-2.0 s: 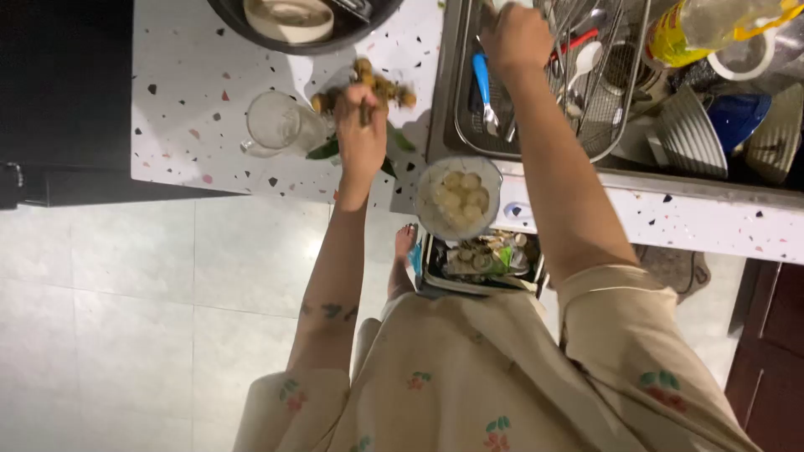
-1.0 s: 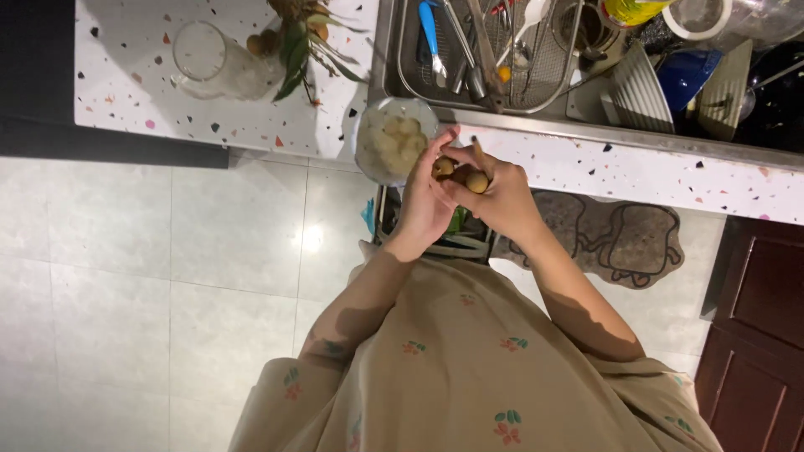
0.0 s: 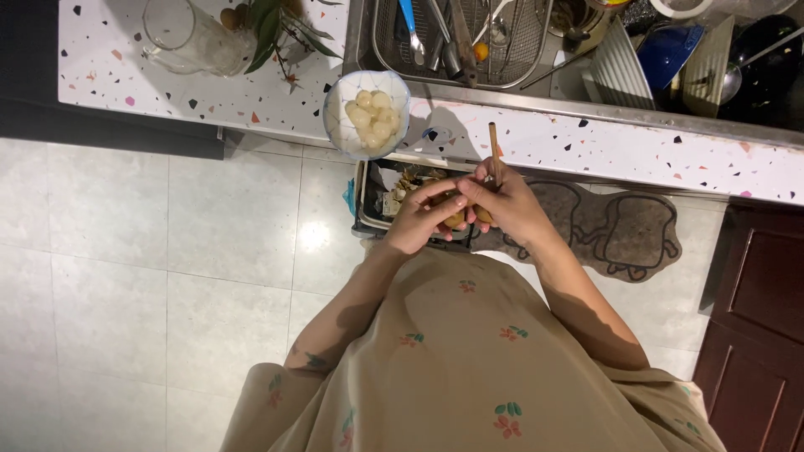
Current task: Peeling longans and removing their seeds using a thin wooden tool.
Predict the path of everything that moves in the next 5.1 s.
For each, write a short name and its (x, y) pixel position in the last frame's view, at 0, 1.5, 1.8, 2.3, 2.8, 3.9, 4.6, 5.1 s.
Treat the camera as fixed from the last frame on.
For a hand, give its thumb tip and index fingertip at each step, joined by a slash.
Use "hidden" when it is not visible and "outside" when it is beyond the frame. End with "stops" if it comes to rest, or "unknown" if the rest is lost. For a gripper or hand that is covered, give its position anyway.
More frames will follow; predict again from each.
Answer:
thin wooden tool with metal tip: (495, 151) (593, 271) (574, 294) (556, 297) (549, 284) (536, 246) (553, 233) (549, 235)
longan fruit: (484, 213) (469, 214) (467, 220) (467, 216) (466, 207) (457, 198) (465, 191) (464, 193)
brown longan fruit: (455, 218) (431, 214) (431, 220) (431, 218) (433, 211) (428, 192) hidden hidden
left hand: (463, 204)/(473, 183) (468, 234)/(465, 196) (472, 243)/(460, 207) (469, 231)/(466, 201) (470, 224)/(470, 189) (455, 209)/(462, 184) (473, 204)/(474, 171) (469, 202)/(474, 174)
right hand: (466, 184)/(477, 182) (524, 232)/(543, 232) (513, 247)/(536, 253) (509, 240)/(526, 258) (493, 234)/(511, 244) (487, 222)/(500, 225) (494, 200)/(511, 209) (488, 204)/(509, 216)

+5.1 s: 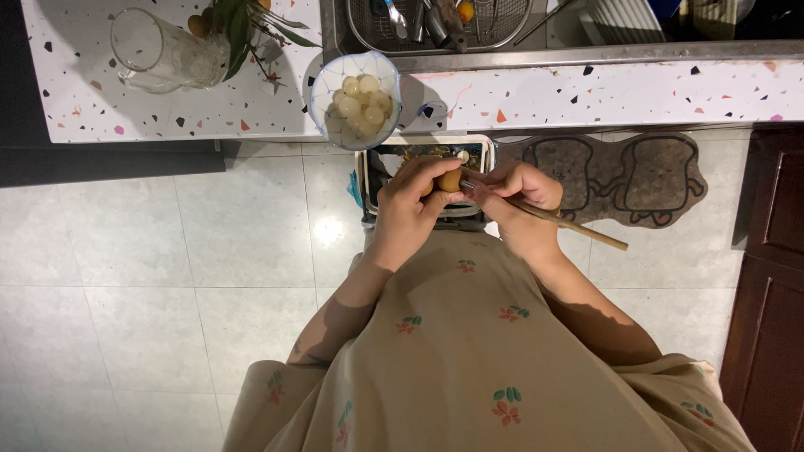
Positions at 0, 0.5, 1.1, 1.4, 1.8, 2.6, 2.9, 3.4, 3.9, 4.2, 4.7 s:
thin wooden tool with metal tip: (545, 215) (533, 203) (511, 215) (519, 224) (521, 233) (528, 234) (518, 243) (516, 217) (513, 237) (514, 235) (524, 231)
longan fruit: (450, 180) (437, 173) (433, 181) (439, 184) (451, 187) (447, 187) (452, 190) (441, 189) (447, 189) (456, 181) (449, 184)
brown longan fruit: hidden (412, 179) (402, 185) (409, 190) (421, 193) stops
left hand: (457, 189)/(457, 159) (444, 187)/(441, 153) (435, 195)/(427, 165) (445, 200)/(436, 172) (454, 200)/(448, 172) (437, 191)/(438, 174) (442, 192)/(444, 177) (421, 180)/(448, 174) (432, 178)/(454, 174) (448, 188)/(454, 161) (446, 199)/(451, 169)
right hand: (478, 188)/(500, 198) (474, 182)/(492, 191) (458, 178)/(455, 166) (459, 188)/(459, 174) (467, 190)/(469, 184) (464, 191)/(460, 186) (465, 191)/(469, 191) (471, 190)/(468, 174) (459, 188)/(459, 191) (472, 181)/(477, 184) (472, 187)/(472, 188)

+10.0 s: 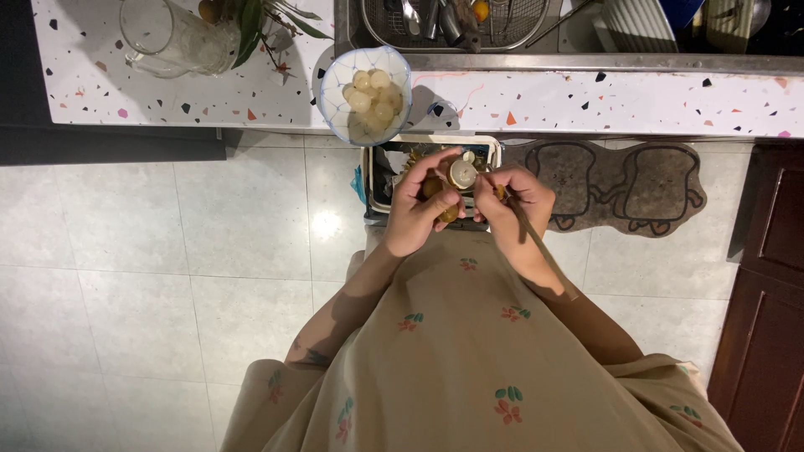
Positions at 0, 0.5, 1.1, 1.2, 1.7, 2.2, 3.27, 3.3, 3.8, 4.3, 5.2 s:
thin wooden tool with metal tip: (534, 236) (539, 240) (548, 229) (552, 220) (548, 226) (538, 271) (542, 245) (542, 245) (534, 252) (531, 251) (538, 219)
longan fruit: (461, 175) (455, 178) (463, 210) (463, 216) (439, 185) (450, 198) (456, 185) (458, 182) (451, 182) (450, 181) (445, 174)
brown longan fruit: (431, 187) (427, 185) (433, 203) (435, 206) (428, 203) (420, 199) (425, 190) (425, 190) hidden hidden hidden
brown longan fruit: (448, 212) (442, 210) (438, 234) (435, 238) (423, 220) (433, 233) (436, 221) (439, 223) (434, 221) (427, 216) (427, 208)
left hand: (450, 186)/(460, 153) (446, 185)/(450, 162) (446, 199)/(466, 188) (452, 216)/(468, 204) (420, 191)/(446, 163) (432, 202)/(456, 177) (442, 186)/(466, 162) (443, 187)/(466, 157) (438, 185)/(451, 166) (431, 179)/(450, 173) (426, 156)/(450, 181)
right hand: (480, 182)/(479, 185) (475, 188)/(472, 177) (495, 177)/(498, 169) (503, 166)/(505, 159) (491, 176)/(480, 153) (479, 229)/(504, 231) (474, 213)/(493, 213) (475, 208)/(493, 210) (473, 206)/(491, 211) (466, 208)/(485, 212) (478, 191)/(493, 194)

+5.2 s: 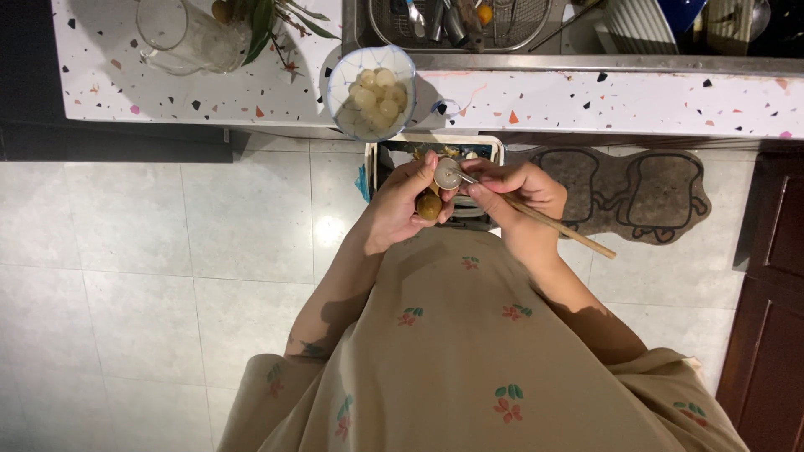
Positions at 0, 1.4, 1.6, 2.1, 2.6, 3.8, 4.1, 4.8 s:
thin wooden tool with metal tip: (538, 216) (555, 219) (559, 213) (505, 216) (522, 223) (542, 193) (533, 201) (532, 198)
longan fruit: (446, 173) (464, 171) (465, 168) (461, 162) (456, 164) (458, 156) (449, 162) (448, 157)
brown longan fruit: (428, 206) (440, 205) (440, 203) (442, 200) (433, 196) (439, 189) (431, 189) (430, 192)
left hand: (428, 155)/(452, 180) (456, 177)/(468, 153) (456, 176)/(471, 154) (460, 176)/(463, 143) (444, 161)/(459, 148) (449, 155)/(467, 143) (438, 144)/(458, 149) (449, 164)/(459, 144)
right hand: (478, 189)/(493, 192) (484, 182)/(500, 190) (491, 177)/(505, 184) (468, 184)/(489, 195) (468, 187)/(477, 184) (476, 175)/(490, 176) (473, 182)/(484, 178) (471, 172)/(483, 174)

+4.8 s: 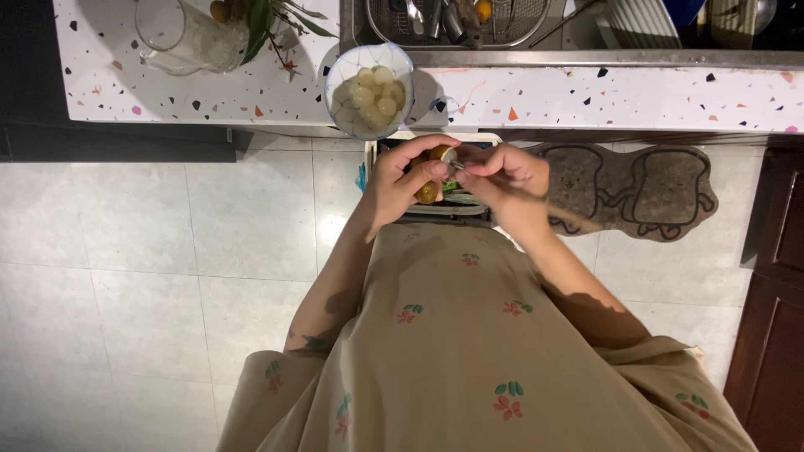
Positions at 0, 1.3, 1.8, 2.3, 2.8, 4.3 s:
thin wooden tool with metal tip: (528, 197) (545, 177) (515, 179) (514, 187) (496, 214) (511, 186)
longan fruit: (443, 157) (430, 161) (433, 167) (436, 171) (438, 177) (447, 160)
brown longan fruit: (426, 192) (409, 189) (412, 196) (415, 204) (417, 208) hidden
left hand: (444, 164)/(454, 144) (429, 161)/(442, 149) (422, 165)/(429, 149) (435, 179)/(434, 162) (440, 185)/(437, 173) (441, 178)/(436, 151)
right hand: (467, 172)/(479, 173) (478, 179)/(499, 181) (469, 155)/(456, 153) (451, 172)/(450, 166) (450, 183)/(455, 182) (457, 164)/(456, 150)

